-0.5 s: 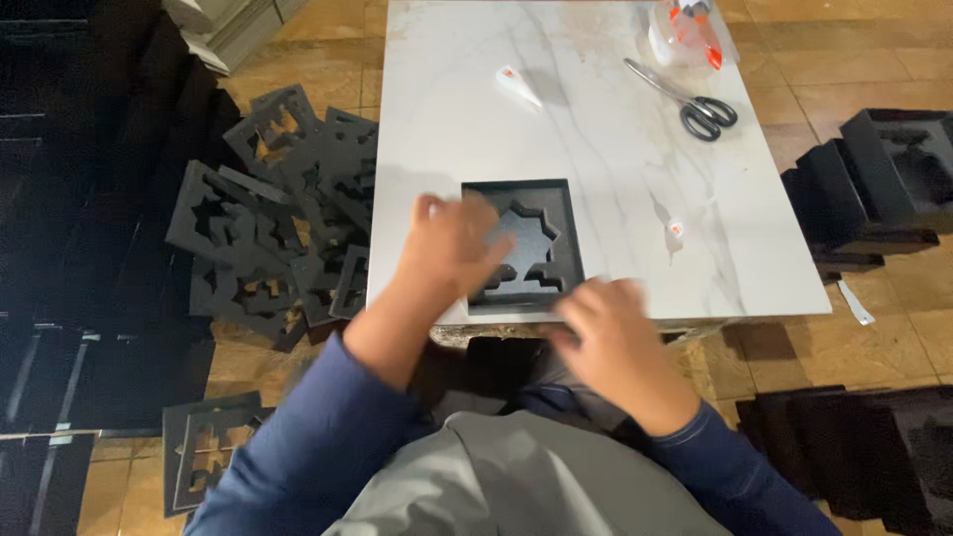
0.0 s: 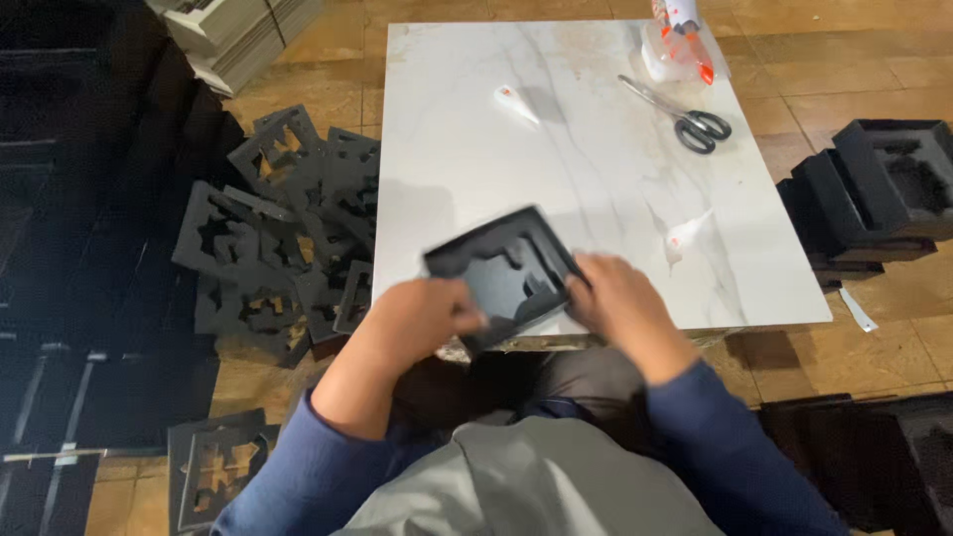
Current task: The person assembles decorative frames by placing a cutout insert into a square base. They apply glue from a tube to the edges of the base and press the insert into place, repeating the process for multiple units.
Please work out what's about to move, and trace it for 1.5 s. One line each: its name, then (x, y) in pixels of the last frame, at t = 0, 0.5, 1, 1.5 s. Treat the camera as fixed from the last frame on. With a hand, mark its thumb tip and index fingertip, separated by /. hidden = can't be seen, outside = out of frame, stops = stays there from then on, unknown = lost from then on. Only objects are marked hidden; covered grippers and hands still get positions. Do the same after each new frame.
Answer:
left hand: (480, 321)/(460, 321) (468, 307)/(447, 282) (510, 294)/(490, 270) (512, 281)/(495, 239)
right hand: (560, 281)/(574, 279) (552, 262)/(563, 227) (534, 275)/(535, 253) (528, 275)/(527, 232)

